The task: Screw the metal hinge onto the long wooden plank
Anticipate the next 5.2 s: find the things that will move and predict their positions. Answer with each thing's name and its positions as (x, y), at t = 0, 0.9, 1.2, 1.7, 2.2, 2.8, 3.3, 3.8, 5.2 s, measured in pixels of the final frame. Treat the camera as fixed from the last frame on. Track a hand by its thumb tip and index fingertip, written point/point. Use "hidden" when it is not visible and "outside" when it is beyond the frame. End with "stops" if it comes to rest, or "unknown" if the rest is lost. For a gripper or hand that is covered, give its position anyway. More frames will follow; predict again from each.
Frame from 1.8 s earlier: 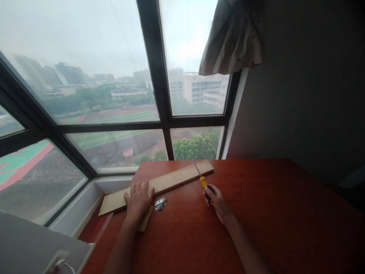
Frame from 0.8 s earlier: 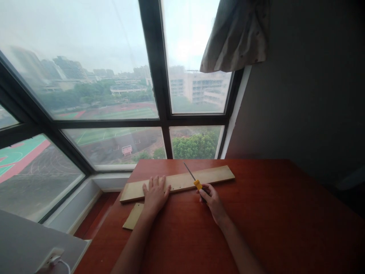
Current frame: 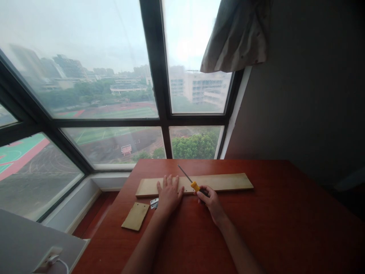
metal hinge: (154, 203) (154, 203) (156, 203) (174, 204) (190, 207) (188, 207) (191, 205) (191, 205) (192, 193)
small wooden board: (135, 217) (126, 224) (123, 225) (147, 223) (166, 223) (156, 219) (162, 216) stops
left hand: (182, 187)/(178, 177) (149, 201)/(149, 196) (155, 207)/(156, 202) (172, 209)/(176, 203) (189, 216)/(193, 207) (180, 210)/(183, 207) (191, 212)/(192, 211) (197, 215)/(198, 215) (188, 196)/(190, 197)
right hand: (198, 192)/(198, 189) (200, 192)/(200, 189) (201, 192)/(200, 190) (201, 192)/(200, 189) (200, 192)/(200, 190) (200, 191)/(200, 190) (200, 191)/(200, 189) (200, 191)/(201, 189) (205, 188)/(204, 186)

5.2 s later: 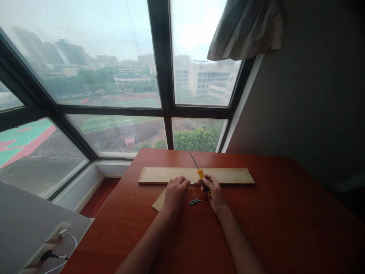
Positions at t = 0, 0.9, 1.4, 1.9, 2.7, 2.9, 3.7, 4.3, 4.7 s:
left hand: (187, 186)/(189, 187) (189, 183)/(189, 186) (191, 184)/(191, 187) (190, 184)/(190, 187) (189, 184)/(189, 186) (191, 189)/(192, 186) (193, 203)/(193, 205) (191, 199)/(193, 199) (188, 197)/(189, 200)

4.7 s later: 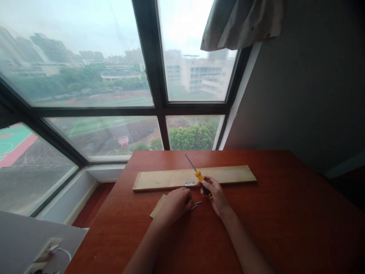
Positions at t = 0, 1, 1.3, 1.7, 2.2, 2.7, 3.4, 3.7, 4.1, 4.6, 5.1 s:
metal screw: hidden (193, 201) (193, 201) (193, 201) (193, 201) (193, 201) (193, 193) (193, 189) (193, 185) (193, 185) hidden
left hand: (188, 200)/(189, 204) (183, 182)/(187, 180) (185, 183)/(189, 182) (185, 184)/(189, 181) (185, 184)/(189, 184) (185, 184)/(189, 181) (195, 204)/(202, 204) (195, 201)/(201, 201) (191, 189)/(195, 188) stops

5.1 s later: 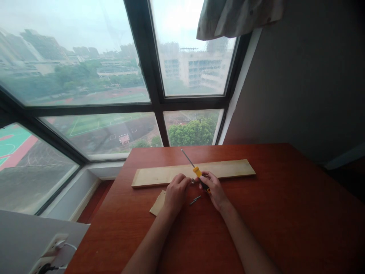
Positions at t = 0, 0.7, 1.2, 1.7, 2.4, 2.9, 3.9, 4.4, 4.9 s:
small wooden board: (158, 204) (158, 204) (158, 204) (158, 204) (158, 204) (158, 204) (169, 204) (181, 204) (187, 202)
left hand: (190, 182)/(192, 183) (191, 181)/(192, 183) (191, 182)/(191, 183) (191, 181)/(192, 182) (190, 182)/(192, 184) (191, 177)/(192, 180) (172, 203)/(172, 196) (184, 197)/(183, 194) (185, 177)/(185, 178)

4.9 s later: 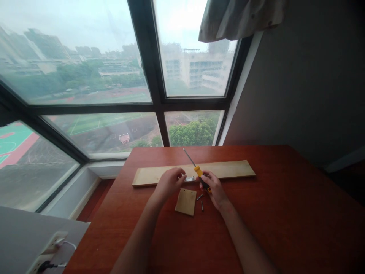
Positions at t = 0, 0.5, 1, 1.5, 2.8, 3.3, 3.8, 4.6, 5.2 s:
yellow and black screwdriver: (198, 170) (205, 167) (208, 159) (201, 164) (193, 165) stops
left hand: (185, 177)/(185, 178) (184, 179)/(184, 168) (185, 183)/(184, 168) unknown
right hand: (202, 176)/(202, 174) (212, 175)/(211, 170) (217, 159)/(218, 155) (204, 159)/(208, 157) (185, 158)/(192, 154) (191, 156)/(191, 151) (191, 154)/(190, 148) (188, 155)/(190, 149) (193, 158)/(187, 150)

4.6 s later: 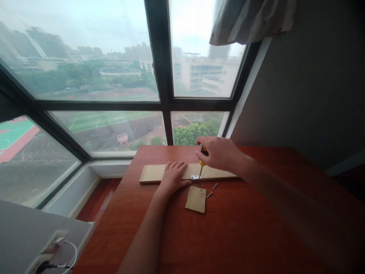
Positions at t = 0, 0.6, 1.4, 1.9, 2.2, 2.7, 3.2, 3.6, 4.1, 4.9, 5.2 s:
right hand: (198, 152)/(199, 147) (203, 155)/(197, 147) (205, 156)/(197, 147) (201, 156)/(200, 146) (205, 157)/(198, 145) (203, 158)/(194, 151) (204, 159)/(196, 149) (202, 148)/(206, 143) (200, 151)/(203, 143) (205, 154)/(200, 143) (204, 152)/(202, 142)

